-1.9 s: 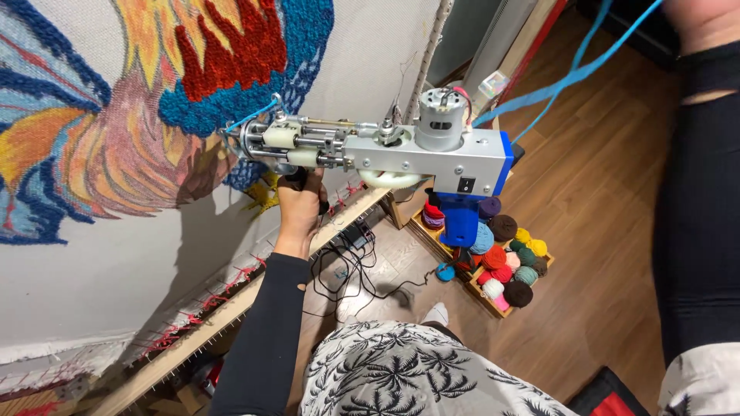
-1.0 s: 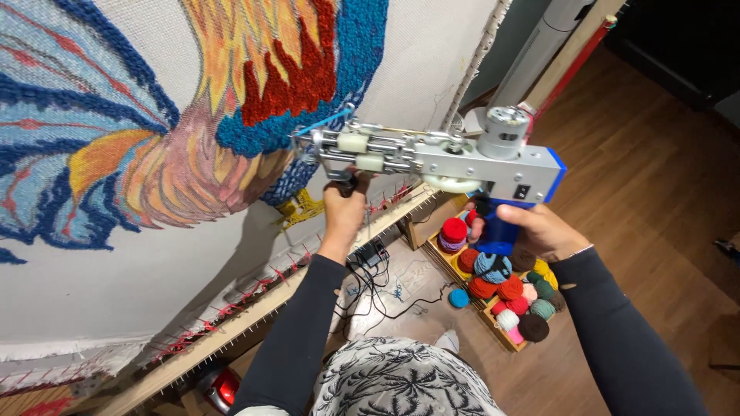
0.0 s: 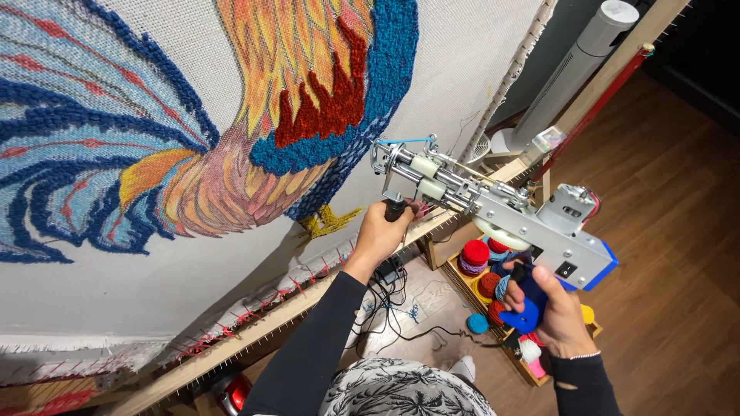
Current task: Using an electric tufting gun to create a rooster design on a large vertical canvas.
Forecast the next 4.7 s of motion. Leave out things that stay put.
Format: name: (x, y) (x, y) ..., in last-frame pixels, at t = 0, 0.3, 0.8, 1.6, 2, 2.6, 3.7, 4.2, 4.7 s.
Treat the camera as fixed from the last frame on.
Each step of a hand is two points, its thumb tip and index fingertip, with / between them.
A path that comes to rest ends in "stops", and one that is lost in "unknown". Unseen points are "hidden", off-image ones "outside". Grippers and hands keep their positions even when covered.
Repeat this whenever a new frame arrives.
electric tufting gun: (509, 220) (505, 223) (497, 222) (459, 225) (449, 226) (452, 222) (446, 225) (448, 225) (455, 221)
left hand: (412, 208)/(418, 208) (410, 207)/(407, 216) (406, 206)/(401, 208) (370, 189)/(358, 201) (366, 185)/(347, 200) (366, 184)/(344, 197) (369, 183)/(355, 197) (374, 181)/(357, 196) (378, 180)/(363, 196)
right hand: (539, 269)/(507, 265) (531, 270)/(497, 269) (523, 267)/(489, 269) (444, 278)/(428, 270) (430, 281)/(422, 278) (434, 280)/(424, 277) (432, 283)/(422, 275) (432, 284)/(423, 275) (442, 282)/(433, 278)

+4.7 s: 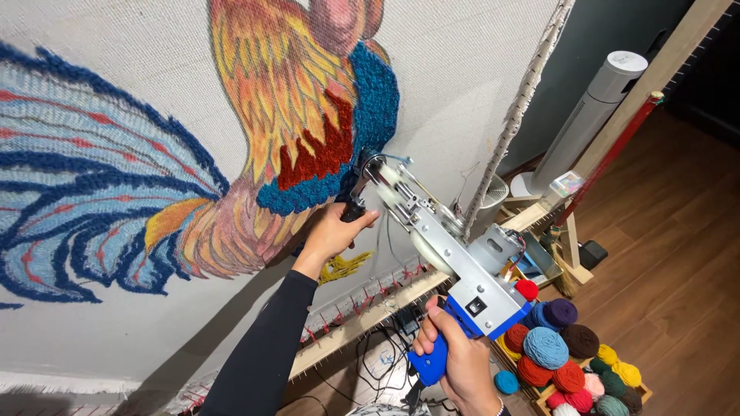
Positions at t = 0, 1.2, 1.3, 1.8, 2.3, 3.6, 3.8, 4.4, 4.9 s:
electric tufting gun: (449, 252) (527, 266) (528, 266) (534, 272) (551, 276) (547, 269) stops
left hand: (377, 214)/(364, 229) (442, 234)/(440, 231) (445, 236)/(441, 235) (399, 216)/(409, 204) (364, 180)/(369, 179) (389, 204)/(388, 208) (384, 194)/(386, 191) (369, 185)/(374, 187) (374, 183)/(376, 189)
right hand: (435, 311)/(428, 307) (534, 338)/(515, 311) (536, 339)/(521, 311) (537, 345)/(526, 327) (554, 349)/(534, 319) (551, 341)/(528, 313) (551, 342)/(527, 315) stops

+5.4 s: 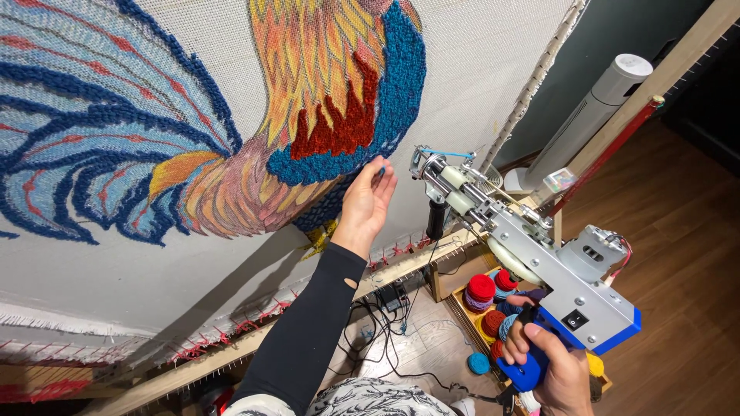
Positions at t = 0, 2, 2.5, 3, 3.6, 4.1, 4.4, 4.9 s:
electric tufting gun: (534, 254) (544, 253) (549, 255) (544, 255) stops
small wad of blue yarn scraps: (380, 172) (390, 162) (395, 181) (395, 172) (391, 188) (384, 168) (386, 152) (387, 213)
left hand: (378, 162)/(381, 162) (382, 152)/(385, 155) (388, 165)/(391, 168) (383, 150)/(388, 151) (389, 191)/(391, 193) (380, 163)/(390, 153) (378, 150)/(385, 151) (385, 211)/(389, 212)
right hand: (530, 326)/(513, 298) (542, 328)/(523, 299) (547, 330)/(527, 302) (544, 330)/(525, 301) (545, 328)/(525, 300) stops

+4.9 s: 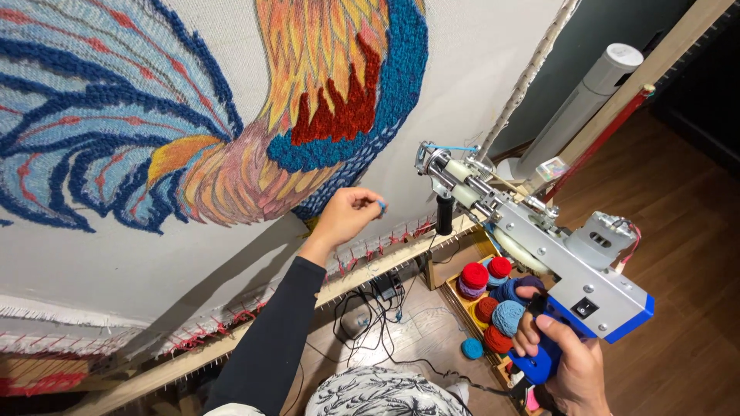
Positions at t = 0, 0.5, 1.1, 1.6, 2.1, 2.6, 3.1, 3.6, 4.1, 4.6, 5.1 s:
electric tufting gun: (541, 245) (534, 244) (524, 245) (529, 253) (525, 252) (530, 255) (514, 247) (512, 246) (511, 241) (505, 236) (457, 225)
left hand: (381, 206)/(384, 207) (371, 237)/(371, 234) (409, 230)/(404, 205) (434, 220)/(435, 215) (430, 230)/(436, 231) (429, 228)/(432, 226) (427, 212)/(426, 222) (427, 208)/(426, 222) (429, 205)/(425, 222) (421, 203)/(418, 218) (399, 190)/(392, 204)
right hand: (543, 320)/(523, 292) (539, 321)/(519, 293) (532, 322)/(510, 293) (538, 329)/(514, 298) (538, 325)/(513, 295) (542, 318)/(519, 293) (517, 306)/(501, 287) (515, 303)/(497, 283) (516, 299)/(497, 280) (511, 294)/(493, 276) (462, 277)/(456, 266)

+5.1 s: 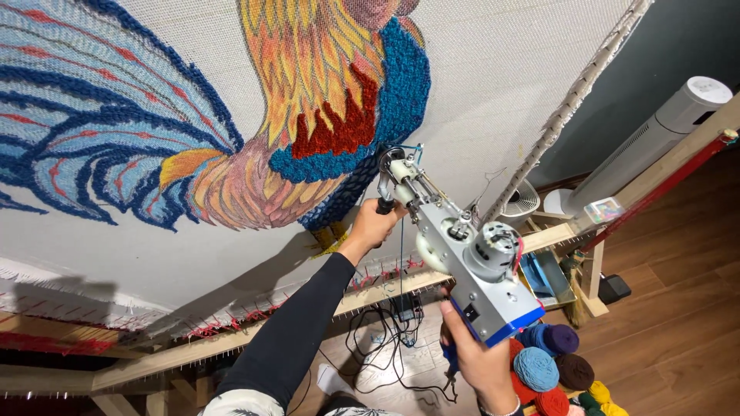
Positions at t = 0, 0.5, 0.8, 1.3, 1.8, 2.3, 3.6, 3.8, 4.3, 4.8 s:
electric tufting gun: (457, 252) (458, 249) (468, 260) (508, 279) (510, 277) (505, 277) (460, 263) (471, 264) (508, 275) (518, 277)
left hand: (406, 209)/(398, 221) (408, 204)/(396, 218) (416, 211)/(405, 217) (435, 232)/(433, 235) (433, 232)/(429, 233) (434, 241)/(433, 247) (416, 212)/(417, 214) (418, 214)/(415, 221) (435, 230)/(434, 231) (438, 235)/(436, 230)
right hand: (446, 308)/(443, 296) (445, 305)/(444, 303) (454, 316)/(451, 305) (504, 349)/(489, 325) (510, 349)/(496, 325) (507, 349)/(493, 324) (449, 322)/(448, 315) (454, 325)/(453, 317) (504, 344)/(491, 323) (520, 350)/(504, 322)

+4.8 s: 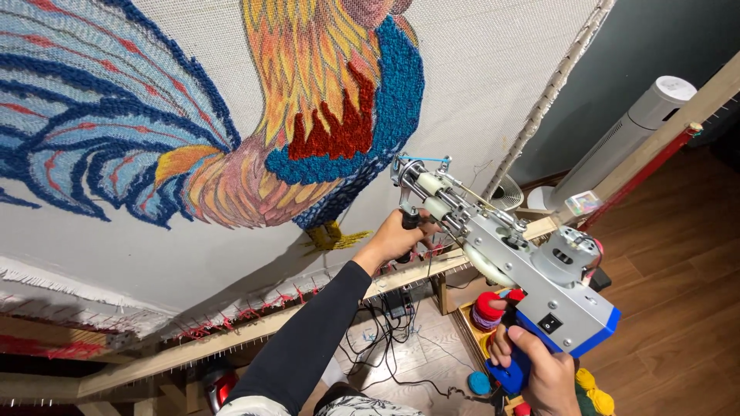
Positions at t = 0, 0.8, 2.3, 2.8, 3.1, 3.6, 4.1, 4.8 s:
electric tufting gun: (511, 262) (500, 254) (508, 258) (535, 256) (553, 263) (457, 251) (371, 249) (366, 255)
left hand: (433, 226)/(430, 222) (428, 225)/(425, 227) (432, 220)/(430, 218) (446, 224)/(453, 229) (451, 225)/(458, 228) (366, 244)/(376, 243) (296, 257)/(303, 254) (293, 259)/(295, 256)
right hand: (515, 330)/(499, 306) (502, 319)/(487, 298) (509, 325)/(493, 302) (547, 332)/(520, 304) (570, 341)/(549, 304) (566, 267)/(511, 245) (386, 162)/(391, 160) (394, 178)/(400, 178)

